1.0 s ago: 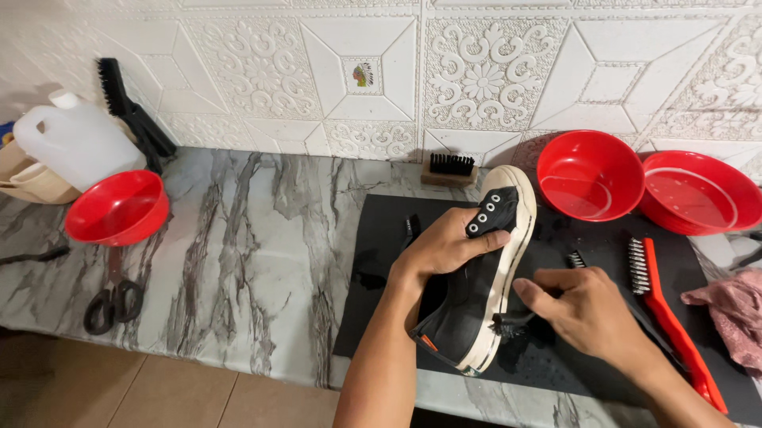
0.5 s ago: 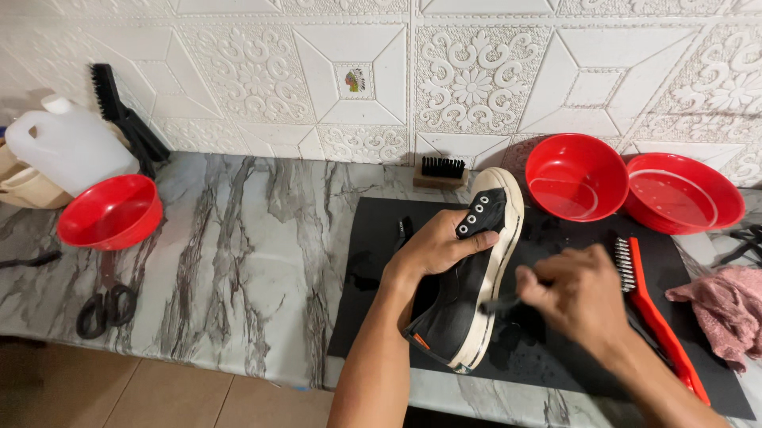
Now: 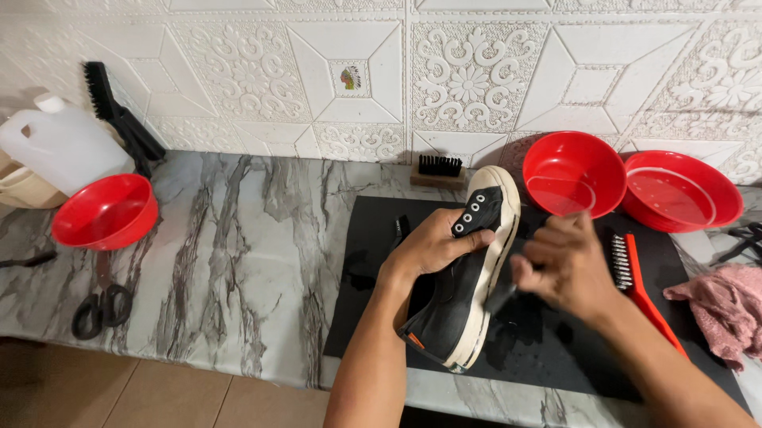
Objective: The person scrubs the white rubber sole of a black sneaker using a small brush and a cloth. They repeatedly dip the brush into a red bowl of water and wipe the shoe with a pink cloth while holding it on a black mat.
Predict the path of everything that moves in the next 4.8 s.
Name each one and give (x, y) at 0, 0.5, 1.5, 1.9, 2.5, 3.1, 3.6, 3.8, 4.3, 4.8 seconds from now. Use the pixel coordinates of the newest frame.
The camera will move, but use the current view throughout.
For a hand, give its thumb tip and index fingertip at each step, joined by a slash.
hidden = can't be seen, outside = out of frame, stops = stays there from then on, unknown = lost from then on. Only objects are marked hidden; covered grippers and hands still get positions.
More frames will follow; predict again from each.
small black brush with dark bristles: (505, 291) (498, 322) (525, 199) (501, 278) (567, 296) (576, 309) stops
pink cloth: (724, 309) (724, 309) (724, 309) (724, 309) (724, 309) outside (490, 227) (474, 261) (468, 360) (492, 219)
left hand: (493, 232)/(472, 243) (489, 232)/(470, 244) (492, 233)/(465, 240) (487, 234)/(472, 244) (490, 233)/(463, 240) (489, 231)/(464, 240) (467, 241)/(468, 244) (489, 232)/(480, 235) stops
right hand: (510, 262)/(544, 274) (500, 288)/(530, 295) (549, 158)/(577, 190) (506, 245)/(540, 253) (583, 314)/(587, 302) outside (504, 265)/(482, 225) (494, 313)/(475, 259) (458, 422)/(442, 370) (504, 251)/(488, 208)

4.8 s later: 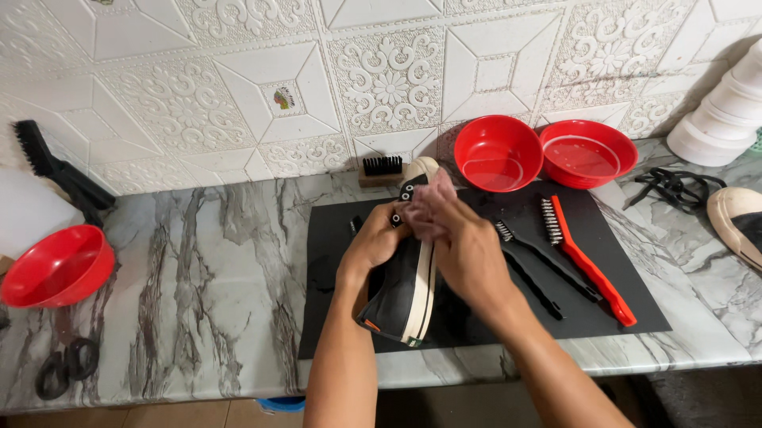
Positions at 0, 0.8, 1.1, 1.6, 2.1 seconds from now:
black sneaker without laces: (405, 262) (404, 261) (415, 254) (417, 228) (409, 223)
pink cloth: (429, 204) (643, 239) (638, 253) (625, 252) (625, 252)
left hand: (427, 218)/(423, 225) (425, 219)/(418, 226) (435, 212)/(427, 224) (427, 211)/(417, 221) (412, 213)/(410, 224)
right hand: (436, 228)/(415, 193) (690, 260)/(671, 210) (631, 284)/(611, 232) outside outside

